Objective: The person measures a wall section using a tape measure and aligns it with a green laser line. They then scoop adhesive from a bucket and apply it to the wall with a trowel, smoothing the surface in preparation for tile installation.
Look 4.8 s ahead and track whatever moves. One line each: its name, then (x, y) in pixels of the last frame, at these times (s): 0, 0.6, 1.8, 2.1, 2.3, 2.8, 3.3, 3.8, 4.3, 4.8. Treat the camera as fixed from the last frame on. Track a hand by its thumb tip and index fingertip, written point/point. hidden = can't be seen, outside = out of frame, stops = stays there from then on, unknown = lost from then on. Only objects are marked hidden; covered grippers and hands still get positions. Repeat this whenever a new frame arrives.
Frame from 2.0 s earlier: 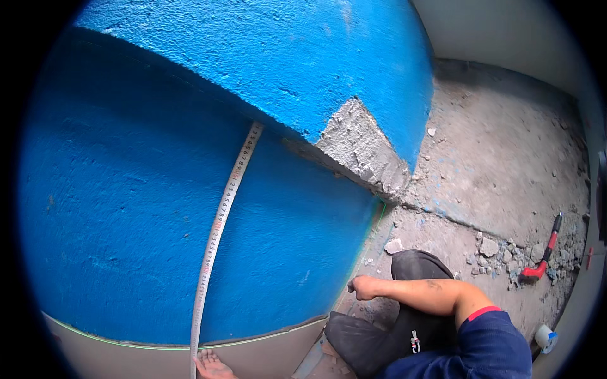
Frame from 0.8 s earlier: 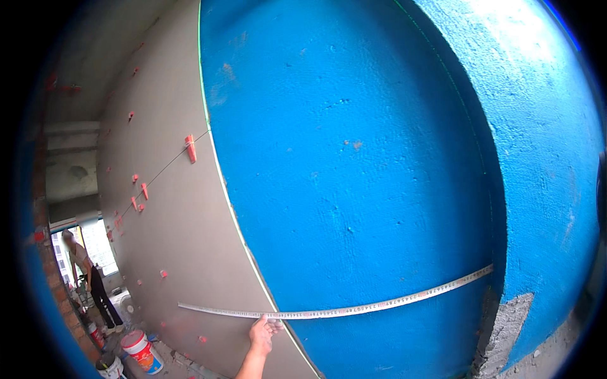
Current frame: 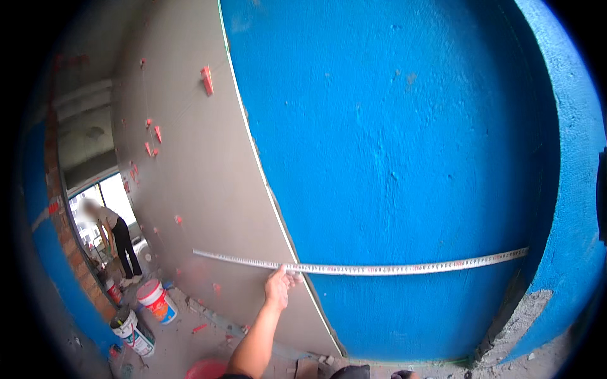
long white measuring tape ruler: (349, 271) (348, 268) (344, 267) (338, 267) (335, 266) (332, 265) (369, 268) (372, 253) (365, 249) (368, 243)
left hand: (282, 266)/(292, 271) (283, 264)/(293, 270) (283, 265)/(293, 270) (285, 265)/(297, 268) (285, 265)/(297, 268) (284, 264)/(295, 268) (277, 270)/(281, 263) (270, 258)/(278, 261) (268, 256)/(277, 259) (267, 253)/(275, 257)
right hand: (393, 377)/(393, 375) (397, 378)/outside (399, 375)/(398, 377) (407, 372)/(406, 374) (408, 373)/(408, 373) (408, 373)/(407, 374) (404, 376)/(404, 377) (393, 371)/(395, 372) stops

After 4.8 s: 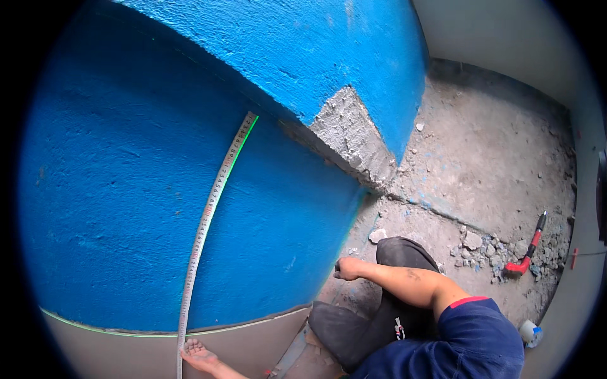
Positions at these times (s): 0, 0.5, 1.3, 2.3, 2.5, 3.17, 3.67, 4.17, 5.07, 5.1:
long white measuring tape ruler: (195, 254) (191, 241) (193, 246) (326, 288) (334, 286) (326, 285) (329, 282) (322, 296) stops
left hand: (178, 350)/(184, 343) (177, 350)/(183, 341) (178, 350)/(184, 342) (297, 335)/(304, 330) (306, 326)/(313, 320) (305, 319)/(311, 315) (306, 317)/(311, 313) (311, 313)/(314, 311) (316, 310)/(320, 307) (316, 310)/(320, 307)
right hand: (334, 276)/(339, 272) (334, 278)/(339, 273) (336, 277)/(340, 273) (358, 281)/(362, 276) (364, 280)/(369, 274) (372, 284)/(375, 277) (374, 286)/(377, 278) stops

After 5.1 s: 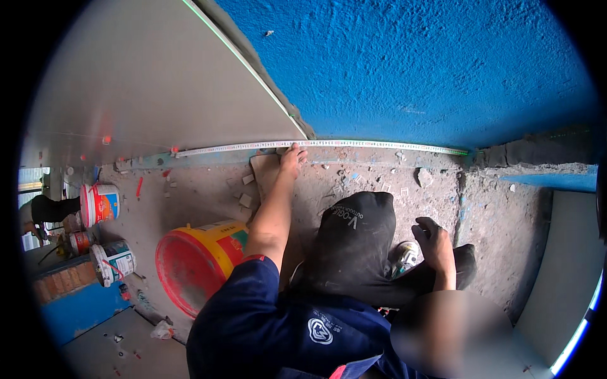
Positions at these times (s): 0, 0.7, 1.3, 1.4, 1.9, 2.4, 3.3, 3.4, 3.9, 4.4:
long white measuring tape ruler: (321, 143) (324, 163) hidden hidden hidden hidden hidden hidden hidden hidden
yellow bucket with red lid: (201, 263) (201, 263) (201, 263) (201, 263) (201, 263) (215, 266) (210, 270) (210, 270) (214, 263) (227, 261)
left hand: (295, 143)/(300, 144) (265, 166)/(272, 154) (503, 199)/(508, 182) (436, 185)/(436, 176) (273, 218)/(265, 208) (188, 297)/(194, 307) (206, 299)/(211, 301) (207, 298)/(211, 300) (214, 292)/(214, 297) (203, 336)/(222, 347)
right hand: (417, 229)/(421, 221) (414, 219)/(418, 206) (563, 263)/(576, 254) (571, 276)/(577, 271) (541, 199)/(545, 194) (527, 185)/(530, 183) (194, 234)/(201, 215) (193, 233)/(201, 215) (191, 227)/(205, 214) (185, 249)/(190, 244)

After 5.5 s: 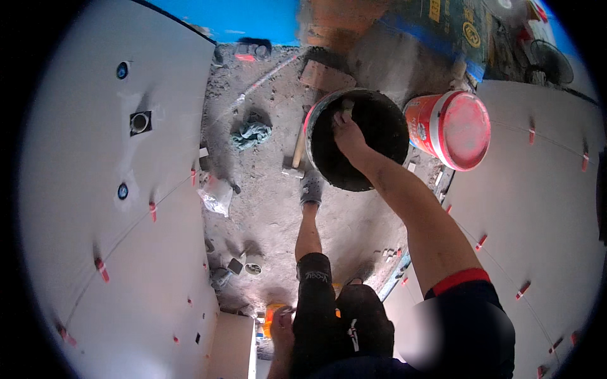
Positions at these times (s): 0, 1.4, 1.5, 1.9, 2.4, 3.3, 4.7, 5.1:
trowel with yellow-green handle: (347, 110) (386, 173) (396, 192) (392, 332) outside hidden hidden hidden
left hand: (287, 314)/(287, 307) (238, 289)/(241, 289) (236, 282)/(238, 283) (259, 266)/(256, 264) (447, 356)/(453, 351) unknown
right hand: (342, 135)/(337, 125) (413, 192)/(412, 181) (410, 221)/(411, 213) (365, 348)/(358, 344) outside unknown

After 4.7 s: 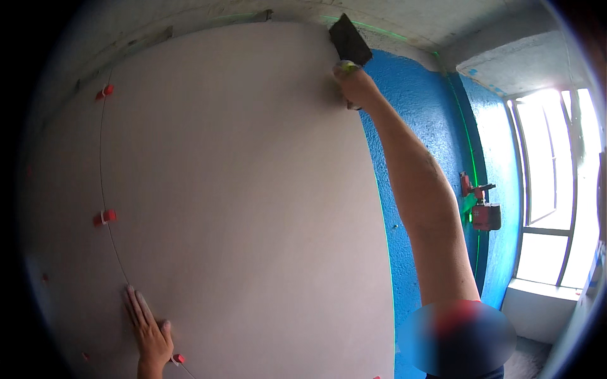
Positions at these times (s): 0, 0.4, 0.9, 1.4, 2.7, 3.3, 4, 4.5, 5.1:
trowel with yellow-green handle: (350, 49) (364, 51) (358, 65) (385, 78) (376, 131) (457, 152) (407, 184) (369, 92) (371, 57)
right hand: (332, 75)/(335, 76) (363, 68)/(361, 84) (345, 84)/(349, 104) (385, 102)/(376, 116) (363, 163)/(365, 175) (426, 197)/(412, 203) (398, 226)/(391, 237) (357, 113)/(352, 128) (366, 58)/(364, 76)

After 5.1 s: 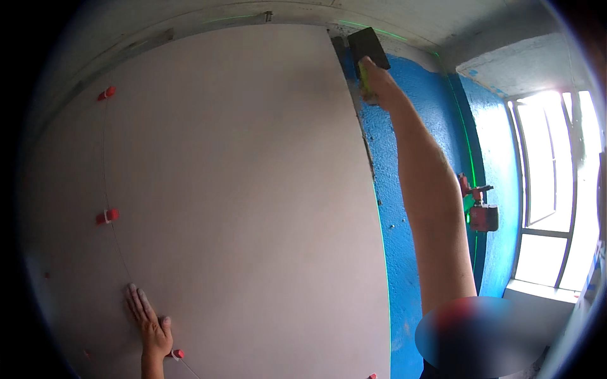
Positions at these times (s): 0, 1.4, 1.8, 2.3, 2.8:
trowel with yellow-green handle: (368, 57) (389, 142) (403, 253) (446, 236) (384, 231)
right hand: (364, 57)/(361, 76) (418, 138)/(413, 157) (431, 266)/(418, 288) (421, 291)/(418, 291) (359, 276)/(373, 277)

